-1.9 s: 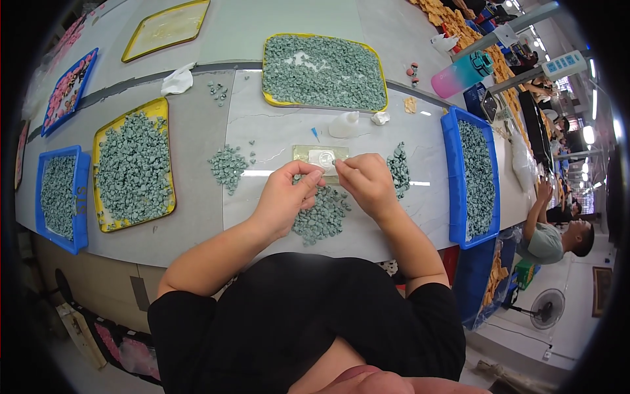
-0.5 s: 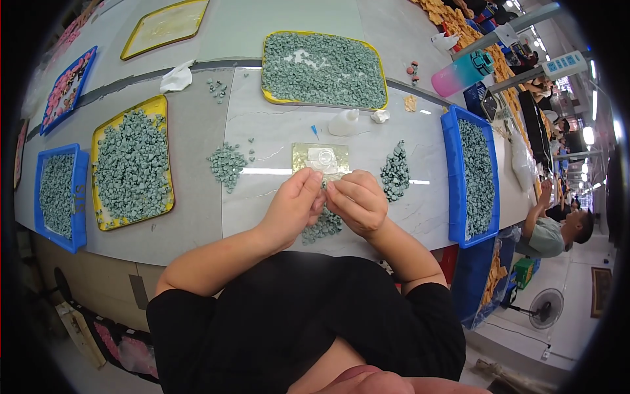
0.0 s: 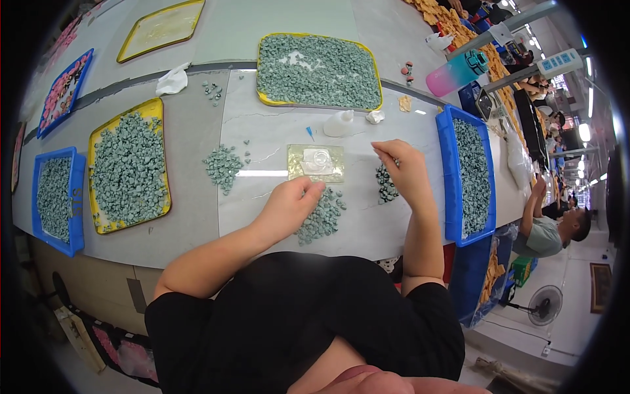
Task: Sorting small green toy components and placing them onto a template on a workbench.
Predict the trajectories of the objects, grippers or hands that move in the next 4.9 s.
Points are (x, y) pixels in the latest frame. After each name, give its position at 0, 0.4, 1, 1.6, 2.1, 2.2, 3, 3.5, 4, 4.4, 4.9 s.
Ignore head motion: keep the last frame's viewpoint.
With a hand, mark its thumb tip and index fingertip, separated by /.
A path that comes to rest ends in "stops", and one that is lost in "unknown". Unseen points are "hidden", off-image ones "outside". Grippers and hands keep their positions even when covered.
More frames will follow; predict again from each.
small dark green toy piece: hidden hidden hidden (331, 164) (335, 162) (336, 162) (318, 182) (318, 186) (320, 193) (321, 192) hidden
left hand: (322, 184)/(312, 201) (318, 177)/(323, 189) (326, 181)/(334, 185) (318, 182)/(322, 179) (312, 174)/(314, 170) (311, 173)/(313, 174) (312, 172)/(303, 195) (313, 176)/(303, 202) (312, 186)/(313, 206) (315, 188)/(312, 204) (323, 190)/(309, 207)
right hand: (380, 156)/(376, 146) (385, 172)/(383, 165) (339, 189)/(336, 180) (344, 181)/(337, 167) (340, 172)/(340, 163) (341, 171)/(341, 166) (328, 193)/(327, 184) (323, 199)/(326, 193) (322, 206)/(324, 196) (319, 205)/(324, 196) (366, 180)/(361, 170)

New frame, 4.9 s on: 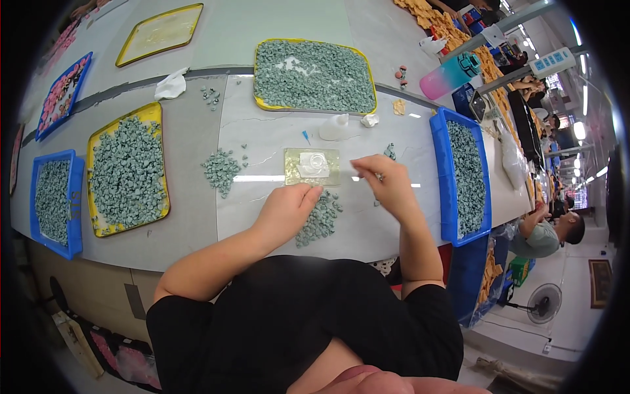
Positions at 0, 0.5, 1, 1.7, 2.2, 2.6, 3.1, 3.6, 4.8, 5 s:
small dark green toy piece: hidden hidden hidden (331, 163) (320, 163) (322, 169) (314, 178) (315, 188) hidden hidden
left hand: (318, 186)/(305, 203) (300, 178)/(307, 186) (321, 189)/(331, 193) (308, 170)/(312, 166) (301, 168)/(304, 165) (300, 167)/(301, 183) (305, 169)/(304, 189) (307, 181)/(307, 199) (314, 186)/(318, 190) (313, 189)/(317, 195)
right hand: (359, 176)/(354, 167) (368, 183)/(366, 175) (334, 198)/(336, 189) (343, 179)/(339, 164) (336, 181)/(328, 164) (329, 177)/(330, 171) (323, 189)/(324, 179) (320, 197)/(321, 193) (327, 195)/(324, 179) (323, 197)/(318, 183)

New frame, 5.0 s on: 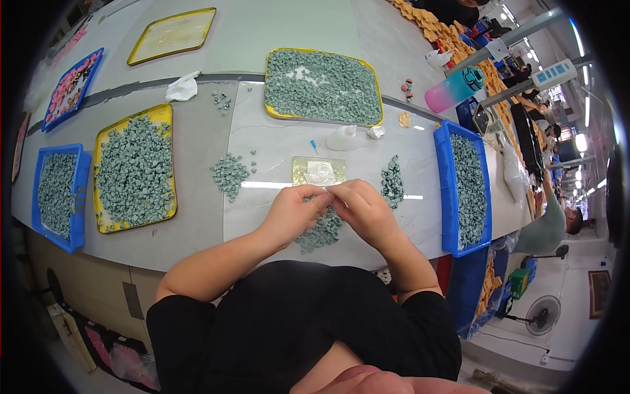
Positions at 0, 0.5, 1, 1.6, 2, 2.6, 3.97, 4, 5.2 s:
small dark green toy piece: hidden hidden hidden (322, 176) (331, 173) (316, 193) hidden hidden hidden
left hand: (328, 194)/(330, 200) (324, 196)/(327, 209) (325, 199)/(329, 212) (317, 201)/(326, 200) (312, 191)/(315, 191) (306, 184)/(309, 198) (320, 204)/(307, 212) (320, 206)/(308, 214) (323, 203)/(327, 212)
right hand: (337, 202)/(333, 188) (337, 203)/(333, 188) (341, 210)/(337, 199) (337, 191)/(326, 177) (336, 181)/(334, 175) (325, 203)/(324, 194) (365, 184)/(360, 175) (371, 181)/(366, 173) (332, 210)/(335, 200)

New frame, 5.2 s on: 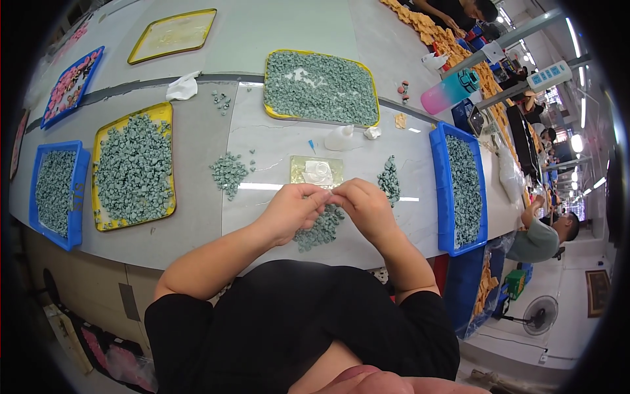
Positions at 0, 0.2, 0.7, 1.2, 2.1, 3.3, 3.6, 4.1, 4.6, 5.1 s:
small dark green toy piece: hidden hidden (328, 172) (330, 171) (320, 183) (329, 182) (328, 185) (332, 191) hidden hidden
left hand: (326, 192)/(330, 201) (324, 195)/(328, 202) (319, 197)/(324, 196) (318, 189)/(320, 186) (311, 177)/(310, 194) (322, 179)/(324, 189) (321, 184)/(320, 193) (326, 193)/(321, 201) (336, 200)/(331, 207) (329, 187)/(337, 190)
right hand: (335, 199)/(337, 189) (333, 203)/(334, 194) (341, 186)/(335, 172) (337, 182)/(333, 171) (330, 193)/(328, 182) (337, 196)/(336, 181) (334, 197)/(335, 186) (336, 200)/(337, 192) (388, 175)/(383, 169) (372, 182)/(369, 174)

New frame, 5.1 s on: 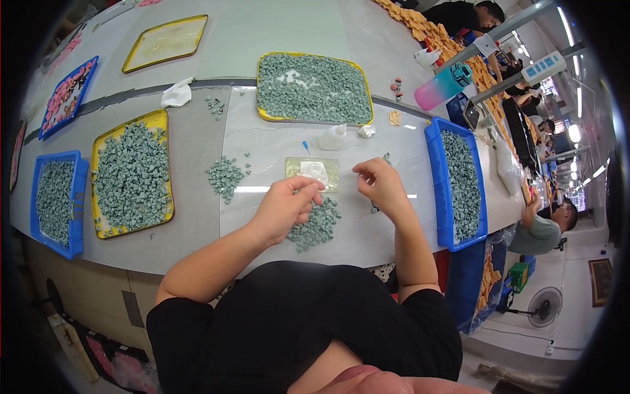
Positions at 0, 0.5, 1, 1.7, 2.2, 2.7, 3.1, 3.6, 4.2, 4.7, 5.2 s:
small dark green toy piece: hidden hidden (325, 174) (325, 172) (319, 188) (307, 198) (312, 199) (324, 190) hidden hidden hidden
left hand: (315, 187)/(324, 189) (325, 191)/(330, 199) (314, 190)/(321, 192) (306, 183)/(307, 185) (304, 177)/(296, 201) (302, 182)/(295, 207) (304, 188)/(305, 207) (319, 194)/(320, 206) (334, 197)/(330, 208) (326, 183)/(332, 188) (317, 193)/(319, 204)
right hand: (361, 179)/(358, 172) (336, 200)/(336, 190) (336, 188)/(331, 177) (331, 180)/(332, 175) (325, 197)/(326, 189) (314, 210)/(314, 200) (316, 208)/(317, 201) (329, 197)/(329, 187) (380, 179)/(375, 172) (370, 185)/(369, 177) (329, 202)/(326, 189)

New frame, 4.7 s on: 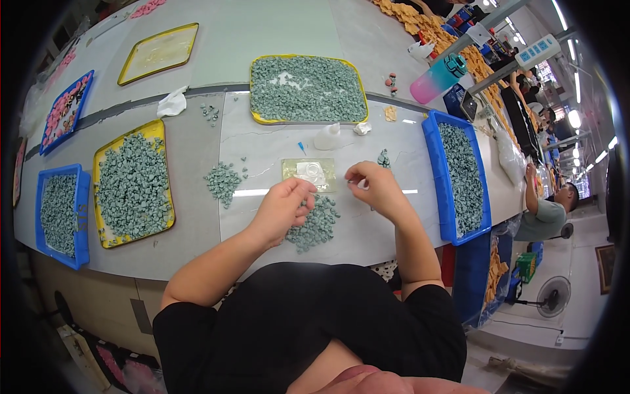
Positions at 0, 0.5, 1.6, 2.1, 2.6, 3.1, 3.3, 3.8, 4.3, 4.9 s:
small dark green toy piece: hidden hidden (309, 169) (322, 170) (314, 184) (306, 191) (305, 192) (305, 193) hidden hidden
left hand: (307, 186)/(313, 190) (297, 196)/(300, 208) (302, 189)/(303, 190) (303, 188)/(307, 185) (297, 185)/(304, 198) (299, 188)/(301, 199) (299, 189)/(299, 201) (299, 193)/(298, 203) (281, 178)/(274, 177) (263, 154)/(258, 153)
right hand: (355, 185)/(353, 177) (309, 205)/(304, 192) (322, 181)/(315, 171) (328, 174)/(326, 173) (322, 192)/(323, 187) (316, 205)/(314, 195) (314, 204)/(311, 196) (310, 202)/(308, 193) (373, 165)/(370, 161) (384, 162)/(383, 157)

